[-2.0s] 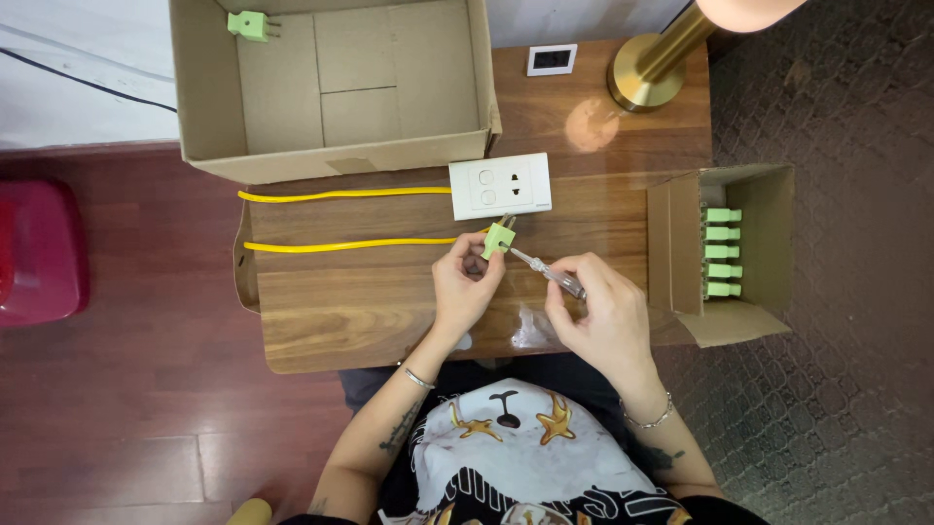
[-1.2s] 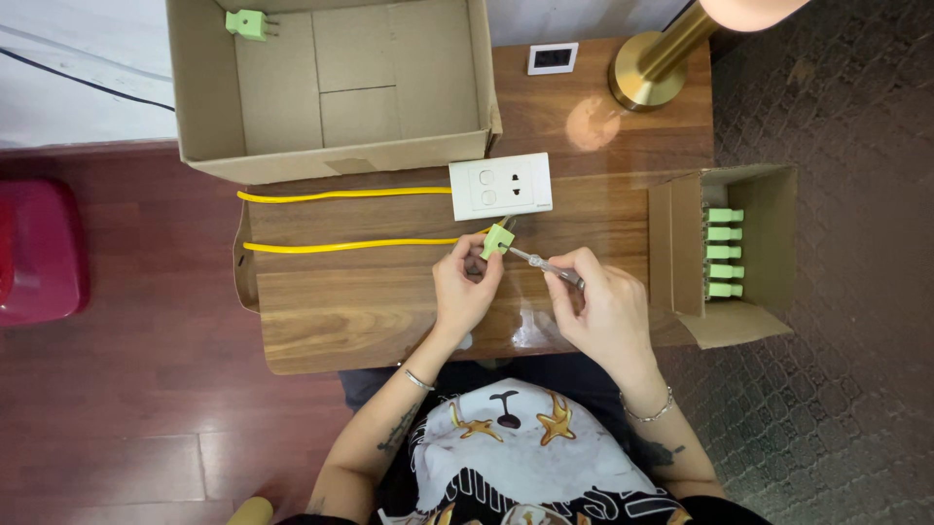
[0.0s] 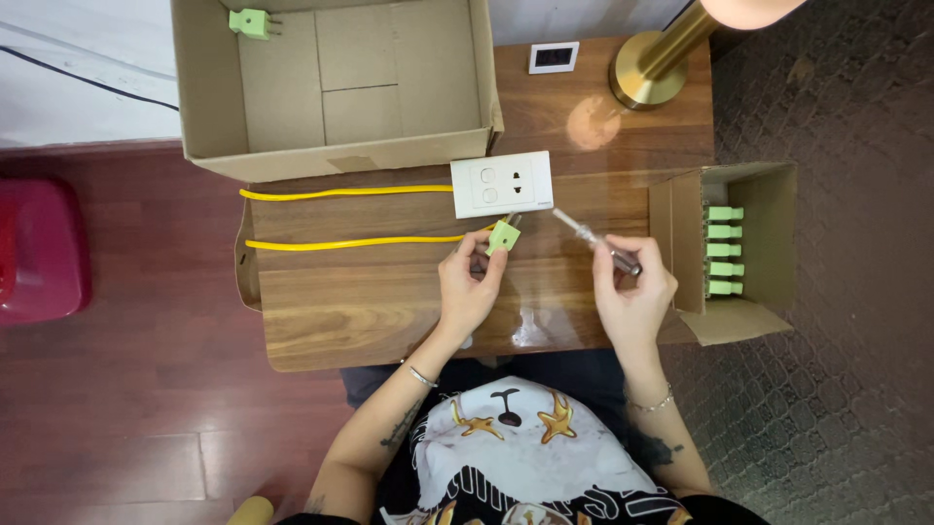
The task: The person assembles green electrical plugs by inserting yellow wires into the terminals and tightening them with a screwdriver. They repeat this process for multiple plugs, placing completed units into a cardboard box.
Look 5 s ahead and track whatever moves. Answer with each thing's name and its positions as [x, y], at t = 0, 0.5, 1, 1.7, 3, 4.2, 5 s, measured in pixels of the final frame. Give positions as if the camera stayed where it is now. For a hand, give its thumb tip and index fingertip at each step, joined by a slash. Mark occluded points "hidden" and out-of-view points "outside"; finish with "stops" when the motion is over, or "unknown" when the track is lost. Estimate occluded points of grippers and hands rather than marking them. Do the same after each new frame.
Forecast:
green electrical plug: [504, 236] [508, 240] [521, 250] [763, 209] [724, 200] stops
green electrical plug: [251, 22] [251, 22] [251, 22] [251, 22] [251, 22] [294, 37] [501, 239]
clear-handled screwdriver: [595, 241] [581, 204] [576, 204] stops
left hand: [499, 249]/[496, 239] [502, 252]/[502, 242] [518, 263]/[517, 246] [740, 213]/[746, 205] [611, 129]/[607, 105] [288, 56]/[272, 29] [502, 258]/[504, 226]
right hand: [603, 248]/[607, 243] [584, 221]/[597, 219] [573, 227]/[588, 215] [588, 217]/[597, 202] [590, 220]/[588, 212] stops

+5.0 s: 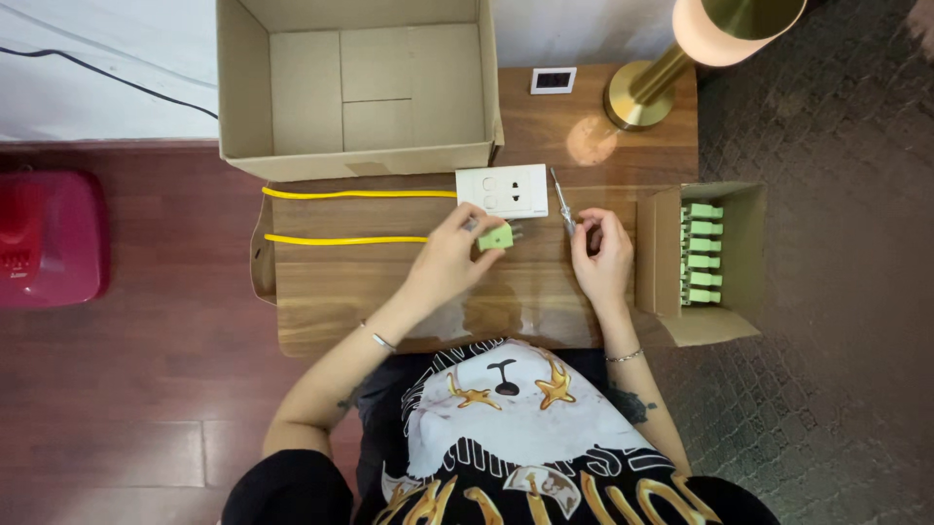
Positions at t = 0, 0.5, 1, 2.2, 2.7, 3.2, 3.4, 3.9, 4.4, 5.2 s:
green electrical plug: [498, 236] [517, 249] [516, 252] [513, 248] [510, 250] stops
clear-handled screwdriver: [565, 211] [565, 211] [566, 211] [553, 236] [540, 236] [531, 240] [529, 241] [532, 250] [528, 246] [522, 244]
left hand: [499, 255]/[501, 225] [507, 258]/[517, 254] [517, 265]/[513, 247] stops
right hand: [580, 228]/[582, 216] [580, 228]/[582, 216] [573, 229]/[582, 215] [531, 235]/[548, 230] [517, 232]/[536, 232] [510, 238]/[524, 237] [510, 240]/[517, 238] [530, 252]/[520, 228] [522, 250]/[518, 243] [510, 253]/[513, 241]

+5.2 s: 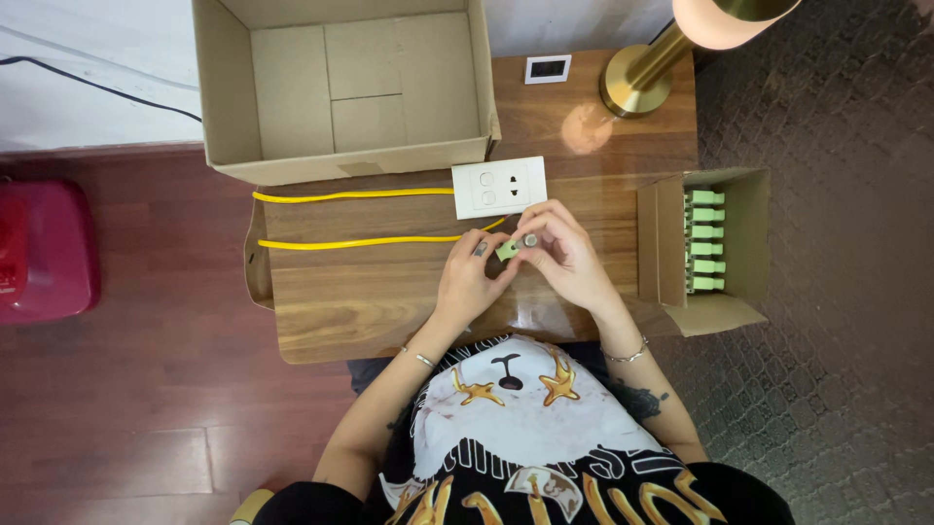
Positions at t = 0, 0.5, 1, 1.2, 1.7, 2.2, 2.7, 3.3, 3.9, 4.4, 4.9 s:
clear-handled screwdriver: [525, 242] [532, 245] [527, 246] [524, 240] [525, 247] [532, 233] [527, 243] [526, 242] [528, 243] [593, 226] [589, 200]
right hand: [514, 252]/[516, 238] [512, 262]/[522, 229] [528, 246]/[513, 241] [534, 242]/[510, 230] [510, 259]/[518, 240] [530, 247]/[516, 216] [523, 244]/[514, 235] [517, 250]/[516, 226] [518, 249]/[522, 234] [578, 227]/[594, 216] [589, 216]/[597, 219]

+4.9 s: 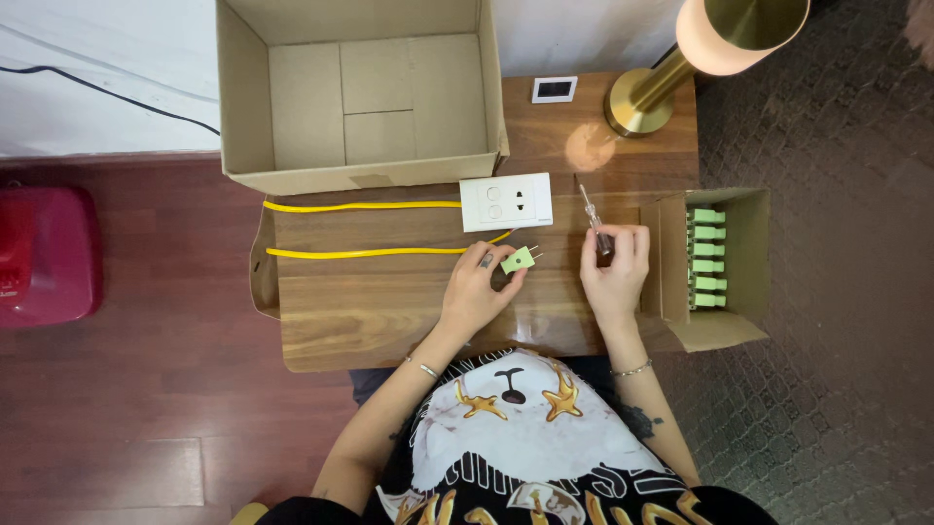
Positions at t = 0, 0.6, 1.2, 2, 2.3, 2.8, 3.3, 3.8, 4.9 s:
green electrical plug: [518, 260] [518, 259] [519, 258] [518, 275] stops
left hand: [519, 272]/[513, 254] [518, 271]/[512, 252] [518, 275]/[511, 245] [511, 291]/[513, 265] [510, 291]/[510, 268] stops
right hand: [592, 232]/[599, 235] [589, 238]/[589, 230] [549, 247]/[541, 241] [549, 253]/[542, 248] [534, 273]/[533, 260] [525, 286]/[527, 265] [526, 287]/[527, 264] [541, 262]/[542, 241] [544, 262]/[532, 253]

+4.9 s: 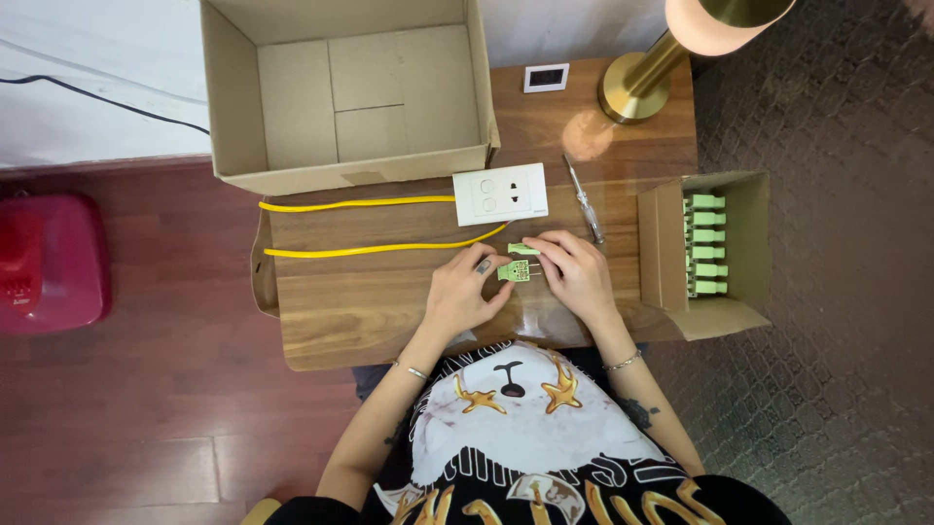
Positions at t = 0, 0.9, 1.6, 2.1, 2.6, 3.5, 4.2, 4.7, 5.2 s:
left hand: [509, 285]/[507, 265] [508, 286]/[508, 265] [508, 286]/[508, 265] [508, 286]/[508, 265] [508, 286]/[510, 265] [508, 286]/[508, 264] [508, 286]/[510, 264] [498, 272]/[503, 255] [494, 249]/[494, 241]
right hand: [539, 252]/[527, 244] [550, 253]/[541, 245] [535, 265]/[531, 262] [534, 265]/[533, 264] [538, 261]/[535, 263] [536, 271]/[536, 266] [545, 269]/[545, 265] [542, 267]/[543, 261] [524, 280]/[526, 259]

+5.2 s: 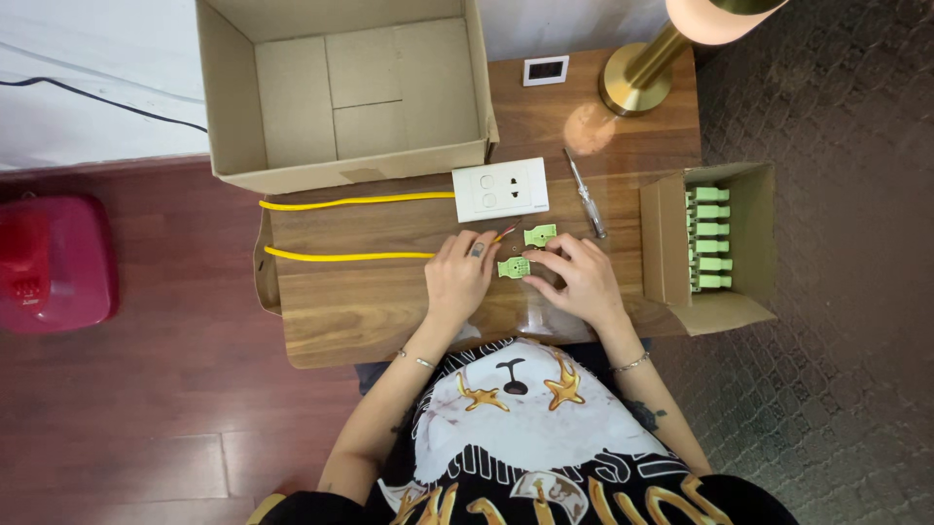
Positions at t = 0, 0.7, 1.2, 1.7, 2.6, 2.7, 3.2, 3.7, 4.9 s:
left hand: [496, 246]/[495, 237] [497, 274]/[497, 269] stops
right hand: [526, 276]/[528, 255] [527, 275]/[527, 254] [528, 274]/[528, 254] [528, 274]/[528, 253] [549, 264]/[546, 260] [546, 266]/[543, 262] [540, 268]/[533, 268] [542, 269]/[534, 268] [555, 254]/[554, 254]

